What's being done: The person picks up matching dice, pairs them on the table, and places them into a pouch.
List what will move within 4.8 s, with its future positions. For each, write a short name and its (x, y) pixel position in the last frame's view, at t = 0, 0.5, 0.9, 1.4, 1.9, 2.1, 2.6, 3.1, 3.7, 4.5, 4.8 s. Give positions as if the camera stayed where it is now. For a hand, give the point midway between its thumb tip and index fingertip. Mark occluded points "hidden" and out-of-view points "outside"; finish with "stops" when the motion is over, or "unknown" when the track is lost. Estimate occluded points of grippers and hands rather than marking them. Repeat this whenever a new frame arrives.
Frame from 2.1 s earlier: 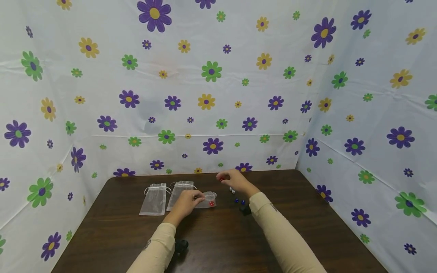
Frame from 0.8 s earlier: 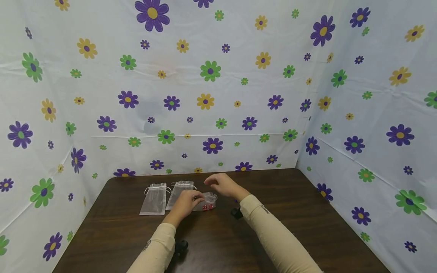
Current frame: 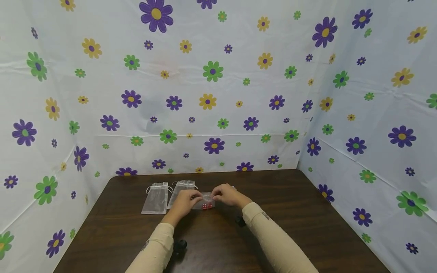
sheer white drawstring pouch: (206, 202) (206, 196) (209, 200) (208, 197) (208, 196) (208, 196) (209, 196) stops
left hand: (202, 200) (201, 191) (201, 188) (199, 186) (194, 186) (193, 186) (191, 185) (191, 184) (190, 184) (180, 185) (173, 187)
right hand: (212, 201) (213, 190) (214, 187) (216, 185) (220, 184) (222, 183) (225, 182) (227, 181) (225, 182) (219, 181) (211, 183)

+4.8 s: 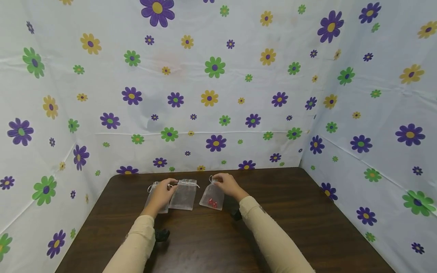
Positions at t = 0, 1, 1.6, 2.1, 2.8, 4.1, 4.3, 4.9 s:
left hand: (175, 186) (178, 181) (180, 182) (179, 183) (183, 179) (178, 189) (178, 193) (177, 199)
right hand: (213, 182) (195, 185) (192, 184) (193, 187) (196, 180) (192, 186) (191, 189) (192, 199)

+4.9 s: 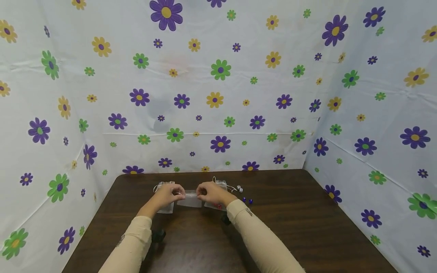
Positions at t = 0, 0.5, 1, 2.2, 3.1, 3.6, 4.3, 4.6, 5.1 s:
right hand: (197, 199) (196, 201) (197, 197) (239, 189) (242, 190) (235, 196) (238, 191) (239, 185) (237, 187)

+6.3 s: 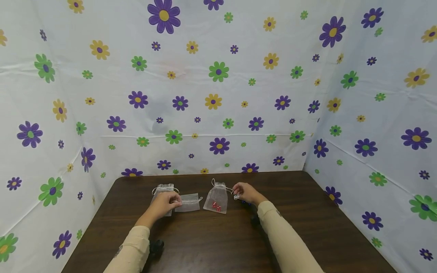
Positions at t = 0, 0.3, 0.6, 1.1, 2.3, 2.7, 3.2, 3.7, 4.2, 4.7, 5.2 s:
white die: hidden hidden hidden hidden (230, 190) (223, 183) (206, 184) (192, 185) (193, 198) (193, 211) (193, 211)
right hand: (236, 196) (235, 198) (235, 198) (232, 199) (230, 193) (223, 187) (203, 187) (189, 188) (184, 189) (189, 189) (208, 192)

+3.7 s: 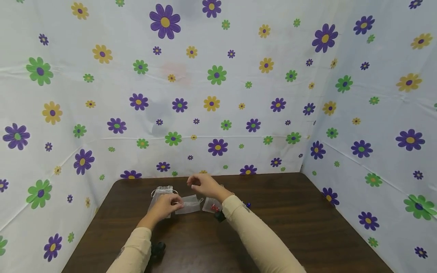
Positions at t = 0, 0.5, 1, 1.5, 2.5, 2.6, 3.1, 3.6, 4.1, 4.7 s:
white die: (191, 185) (192, 198) (192, 211) stops
white die: hidden hidden hidden hidden hidden hidden hidden hidden (230, 198) (223, 189)
right hand: (188, 187) (183, 189) (188, 189) (207, 192) (232, 201) (232, 201) (232, 201) (232, 201) (231, 200) (223, 192)

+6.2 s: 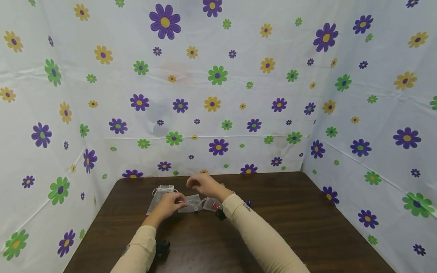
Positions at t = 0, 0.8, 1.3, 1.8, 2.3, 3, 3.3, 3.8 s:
white die: (190, 187) (191, 210) (191, 208) (190, 203) (189, 211) (189, 210) (189, 210) (192, 211)
left hand: (185, 206) (183, 206) (182, 204) (179, 194) (177, 189) (174, 185) stops
right hand: (189, 189) (193, 203) (195, 202) (193, 191) (193, 187) (198, 185) (201, 184) (207, 183)

